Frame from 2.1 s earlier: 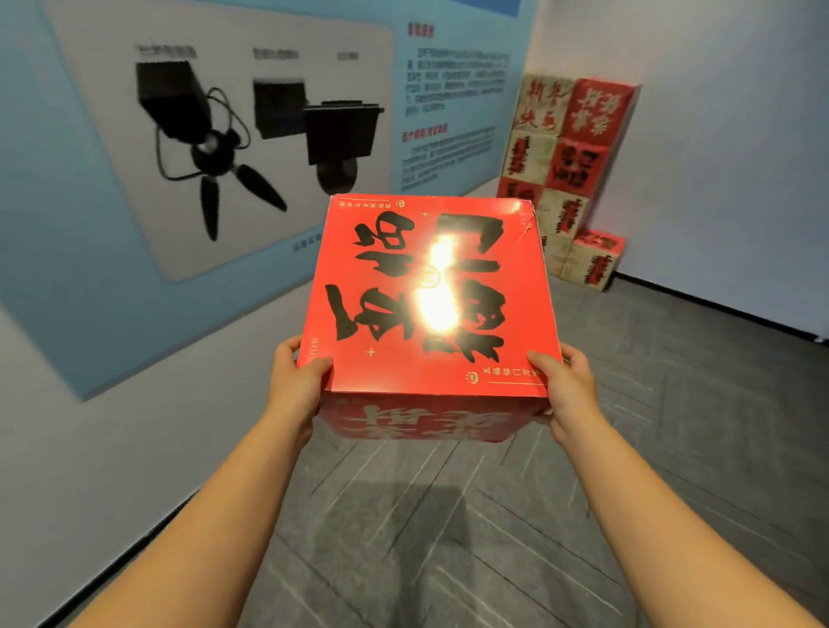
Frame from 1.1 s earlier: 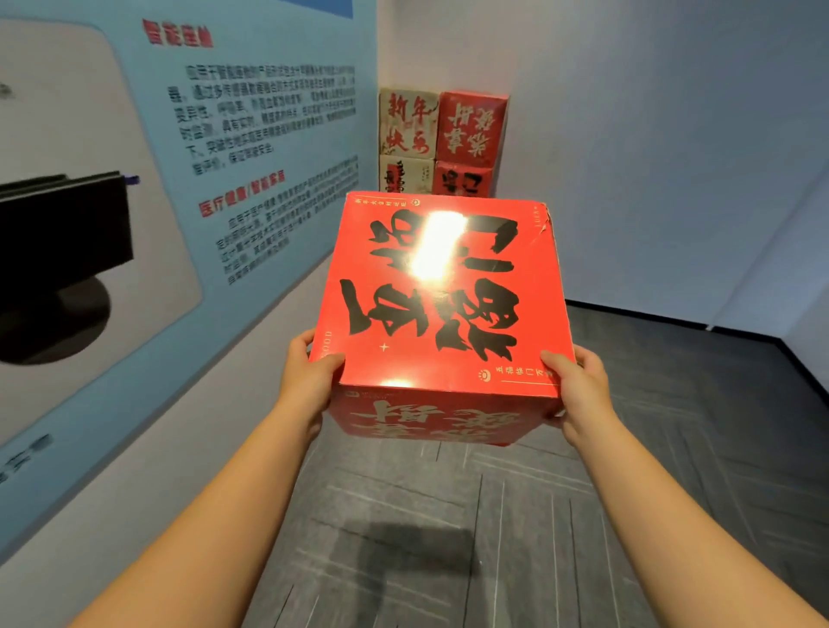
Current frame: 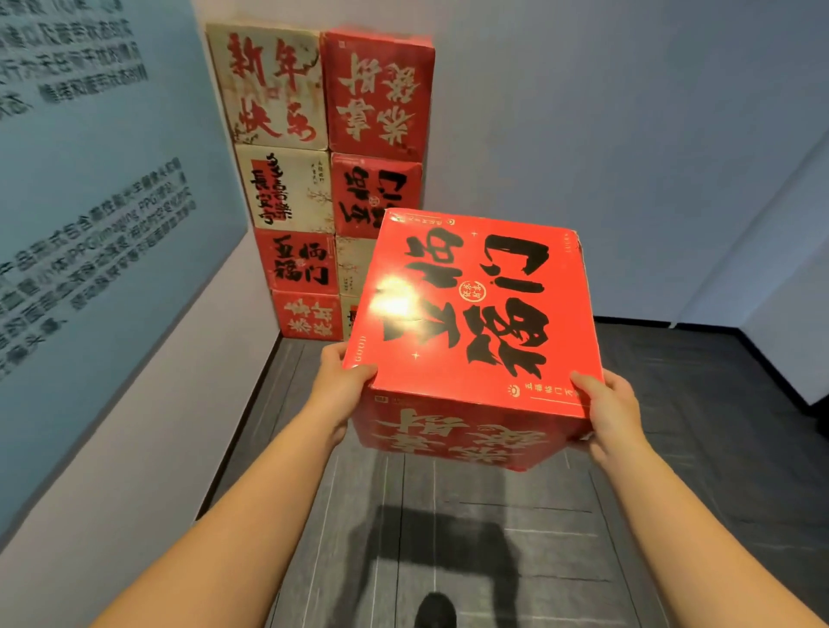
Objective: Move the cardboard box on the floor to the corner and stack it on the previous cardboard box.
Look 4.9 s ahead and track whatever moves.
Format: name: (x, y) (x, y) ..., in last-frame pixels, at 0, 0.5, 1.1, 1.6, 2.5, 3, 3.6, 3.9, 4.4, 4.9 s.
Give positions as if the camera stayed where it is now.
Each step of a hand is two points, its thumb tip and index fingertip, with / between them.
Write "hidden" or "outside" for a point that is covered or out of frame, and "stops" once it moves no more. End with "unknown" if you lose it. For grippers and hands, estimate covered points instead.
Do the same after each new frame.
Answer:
red cardboard box with black and gold calligraphy: (474, 331) (499, 242) (498, 194) (485, 201) (457, 227) (458, 229) (454, 253) stops
left hand: (371, 365)/(363, 345) (436, 262)/(427, 254) (451, 205)/(445, 200) (452, 215)/(445, 215) (432, 250)/(426, 248) (427, 250)/(429, 255) (422, 272)/(419, 276) stops
right hand: (569, 371)/(577, 364) (566, 260)/(573, 262) (543, 209)/(549, 214) (523, 212)/(525, 214) (490, 246)/(489, 244) (489, 243)/(489, 244) (492, 271)/(487, 271) (483, 274)/(483, 271) stops

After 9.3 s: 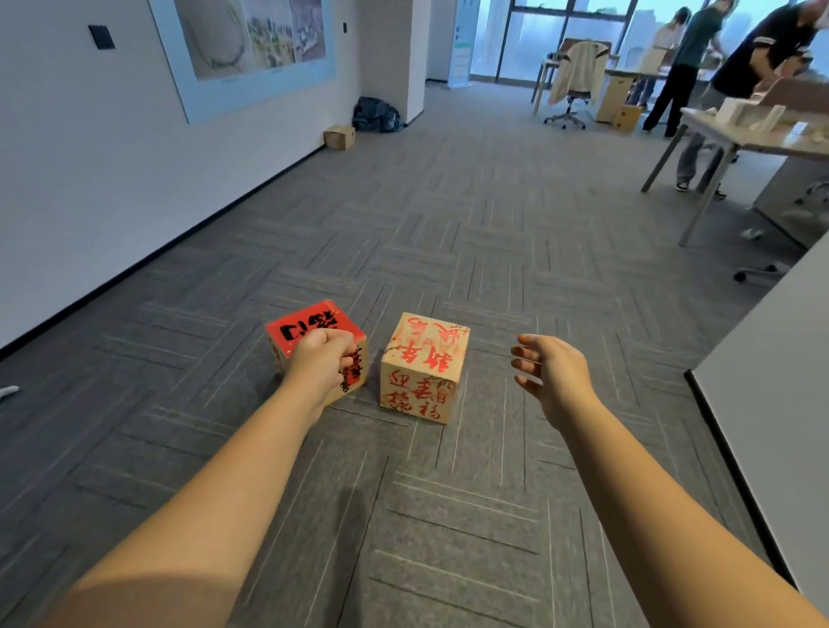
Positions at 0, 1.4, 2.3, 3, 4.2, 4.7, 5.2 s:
tan cardboard box with red calligraphy: (425, 366) (429, 356) (505, 267) (739, 421) hidden hidden hidden
left hand: (351, 332)/(356, 335) (391, 352)/(387, 354) (445, 250)/(447, 253) (622, 322)/(629, 328) unknown
right hand: (523, 340)/(517, 340) (454, 370)/(453, 369) (533, 286)/(531, 283) (743, 505)/(748, 507) unknown

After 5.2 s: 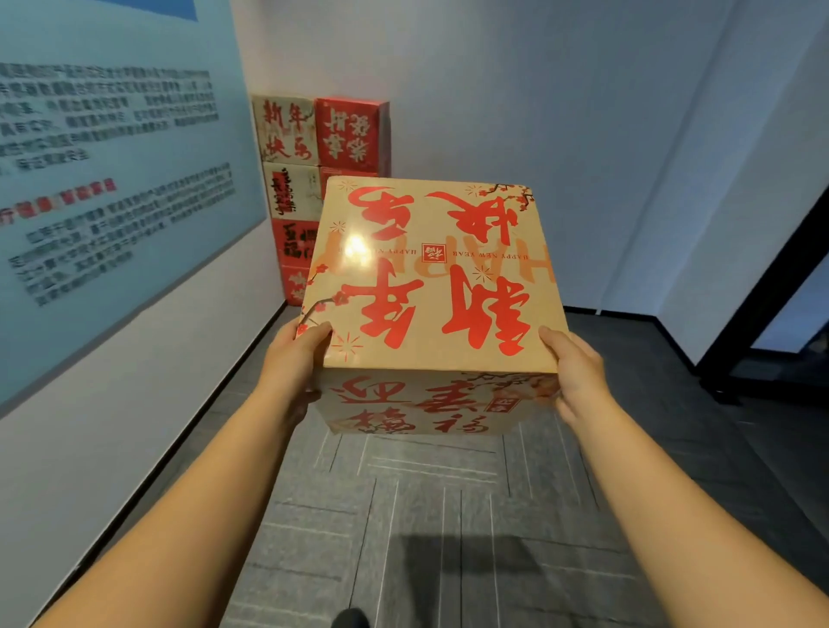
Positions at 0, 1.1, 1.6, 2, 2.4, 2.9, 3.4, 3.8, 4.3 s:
tan cardboard box with red calligraphy: (434, 300) (443, 171) (434, 166) (434, 158) (430, 161) (420, 167) (414, 174) stops
left hand: (326, 320)/(324, 314) (405, 174)/(404, 172) (403, 167)/(401, 168) (406, 158)/(407, 158) (406, 161)/(404, 163) (397, 169)/(401, 170) (392, 174)/(392, 177) (389, 174)/(386, 186) (385, 175)/(382, 186)
right hand: (537, 328)/(530, 323) (482, 178)/(481, 178) (466, 168)/(467, 170) (462, 161)/(461, 163) (456, 162)/(456, 163) (444, 173)/(444, 174) (438, 177)/(437, 180) stops

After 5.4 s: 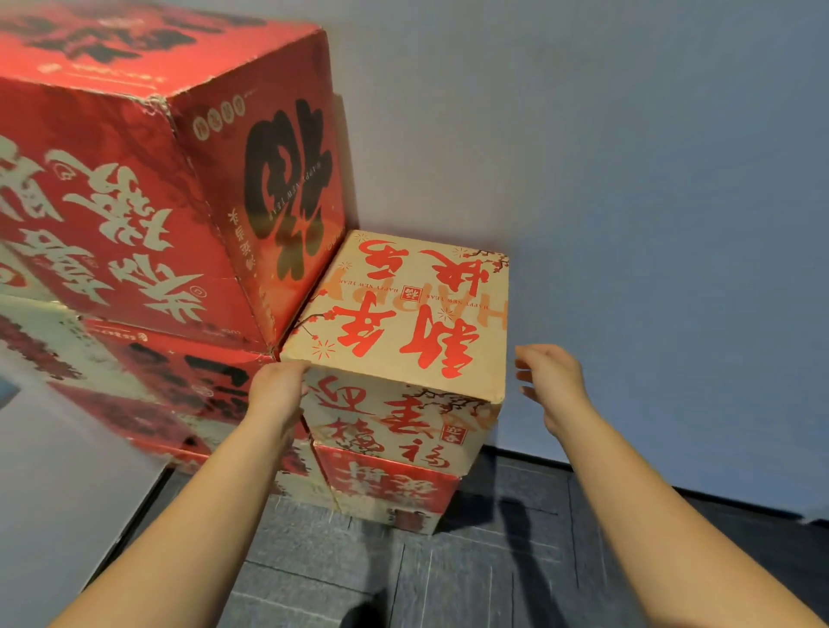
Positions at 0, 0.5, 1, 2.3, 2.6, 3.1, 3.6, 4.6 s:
left hand: (311, 364)/(315, 363) (46, 553)/(62, 563) unknown
right hand: (518, 351)/(513, 368) (285, 418)/(285, 442) unknown

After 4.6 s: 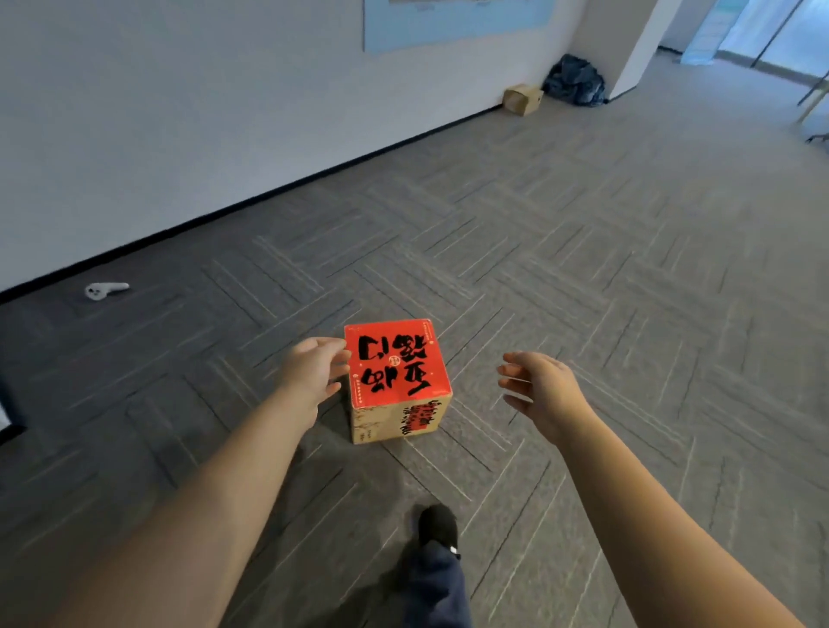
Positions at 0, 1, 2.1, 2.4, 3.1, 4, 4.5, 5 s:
tan cardboard box with a red top: (396, 379) (392, 369) (358, 243) (290, 240) hidden hidden hidden hidden
left hand: (340, 341)/(347, 344) (360, 386)/(363, 388) (315, 276)/(311, 275) (254, 304)/(237, 304) unknown
right hand: (509, 355)/(502, 359) (439, 380)/(439, 380) (464, 237)/(463, 235) (424, 219)/(427, 216) outside unknown

